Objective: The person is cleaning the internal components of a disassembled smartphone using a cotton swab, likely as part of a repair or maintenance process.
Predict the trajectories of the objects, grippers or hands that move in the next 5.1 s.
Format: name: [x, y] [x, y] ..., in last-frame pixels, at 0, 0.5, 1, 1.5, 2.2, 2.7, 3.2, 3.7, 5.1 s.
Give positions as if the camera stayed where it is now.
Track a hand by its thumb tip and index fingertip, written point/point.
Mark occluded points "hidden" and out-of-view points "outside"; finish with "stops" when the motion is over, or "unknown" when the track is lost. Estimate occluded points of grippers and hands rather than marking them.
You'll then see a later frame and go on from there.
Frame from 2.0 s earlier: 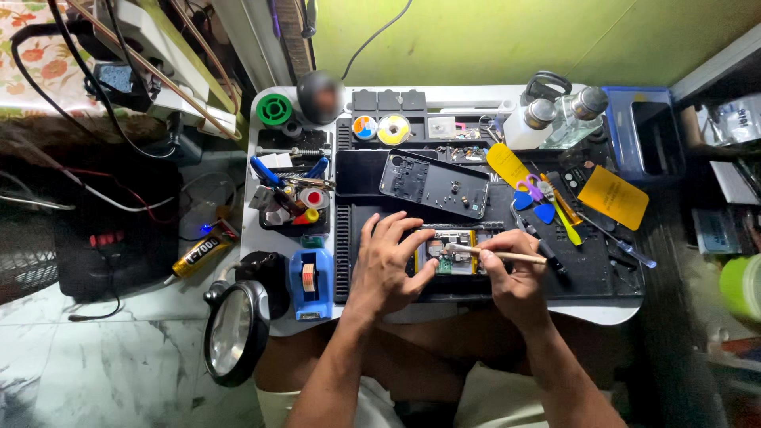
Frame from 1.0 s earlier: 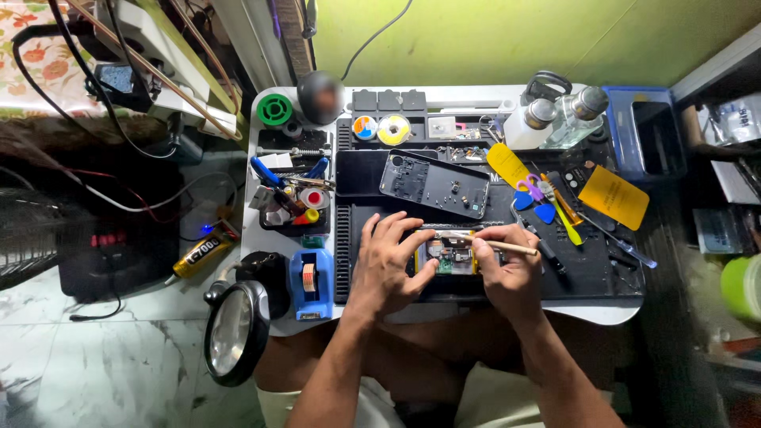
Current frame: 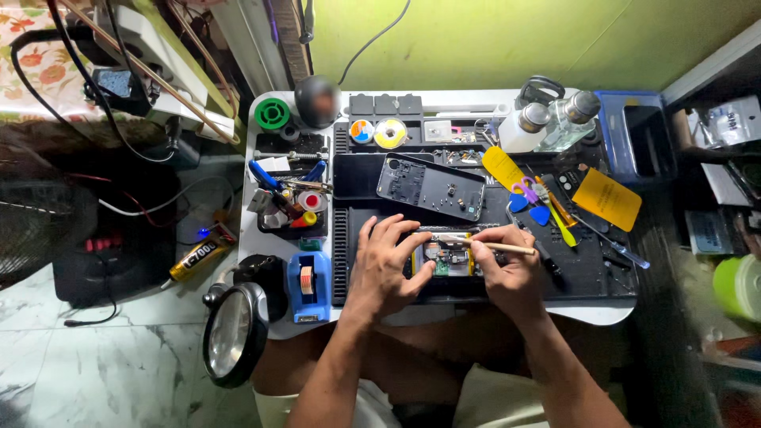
wooden-handled cleaning brush: [485, 244] [500, 243] [509, 243] [511, 250] [514, 250] [510, 246] [513, 254] [511, 255] [498, 256]
right hand: [482, 241]/[481, 241] [491, 240]/[492, 243] [497, 238]/[497, 243] [496, 246]/[496, 249] [500, 248]/[499, 251] [500, 243]/[499, 247] [502, 249]/[500, 251] [499, 251]/[496, 254] [487, 253]/[486, 253]

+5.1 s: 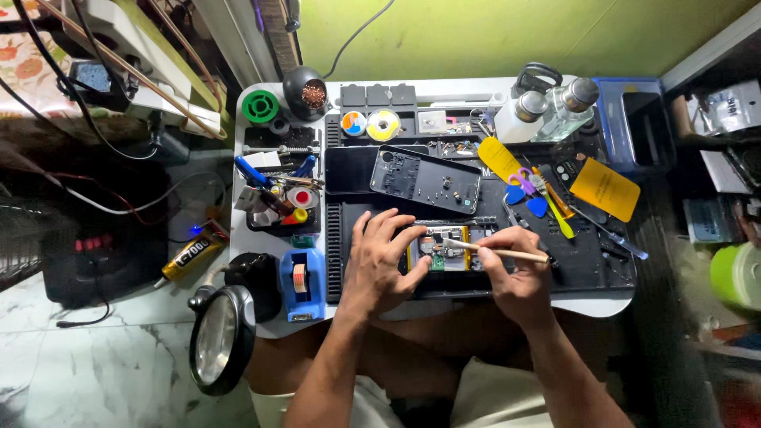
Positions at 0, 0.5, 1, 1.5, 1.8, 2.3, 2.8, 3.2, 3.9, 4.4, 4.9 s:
wooden-handled cleaning brush: [496, 251] [489, 257] [495, 256] [509, 258] [512, 255] [512, 252] [506, 256] [502, 254] [483, 258] [489, 252] [475, 250]
right hand: [484, 247]/[483, 248] [481, 252]/[481, 254] [483, 252]/[483, 254] [493, 254]/[495, 257] [499, 252]/[498, 259] [502, 248]/[501, 253] [500, 250]/[499, 255] [486, 250]/[484, 253] [466, 257]/[468, 258] [470, 251]/[471, 251] [461, 252]/[458, 251]

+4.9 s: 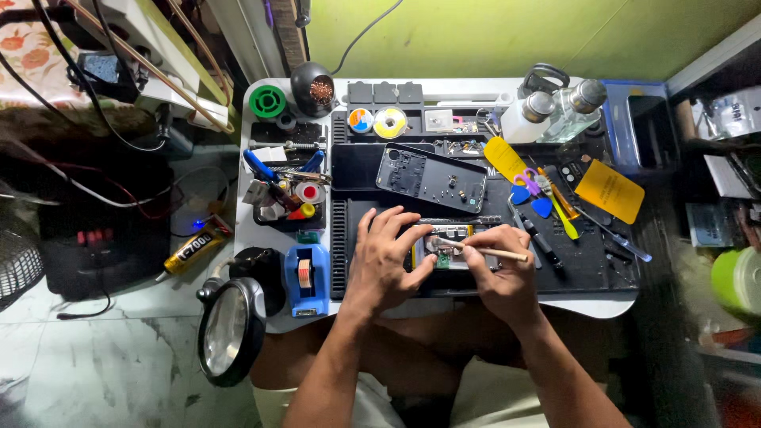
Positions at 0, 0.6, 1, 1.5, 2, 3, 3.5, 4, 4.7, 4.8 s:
wooden-handled cleaning brush: [480, 248] [476, 251] [476, 251] [481, 243] [508, 242] [524, 247] [522, 249] stops
left hand: [433, 260]/[430, 231] [433, 260]/[431, 230] [434, 261]/[431, 231] [433, 260]/[430, 230] [432, 261]/[431, 230] [428, 252]/[430, 253] [446, 262]/[436, 253] [467, 257]/[422, 236] [434, 268]/[429, 217] [435, 267]/[430, 222]
right hand: [466, 250]/[463, 249] [461, 251]/[459, 251] [462, 252]/[462, 251] [470, 243]/[467, 243] [498, 240]/[496, 238] [514, 243]/[514, 242] [511, 247]/[511, 244] stops

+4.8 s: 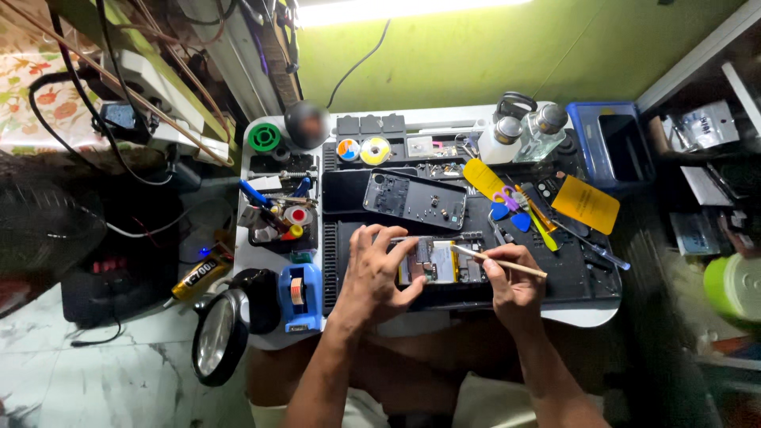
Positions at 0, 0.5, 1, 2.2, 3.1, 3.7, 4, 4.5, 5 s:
wooden-handled cleaning brush: [499, 262] [490, 249] stops
right hand: [488, 257]/[487, 254] [483, 245]/[481, 245] [478, 241]/[476, 243] [478, 241]/[475, 246] [483, 238]/[478, 240] [478, 241]/[476, 242] [476, 242]/[473, 243] [484, 242]/[481, 246] [480, 244]/[478, 249]

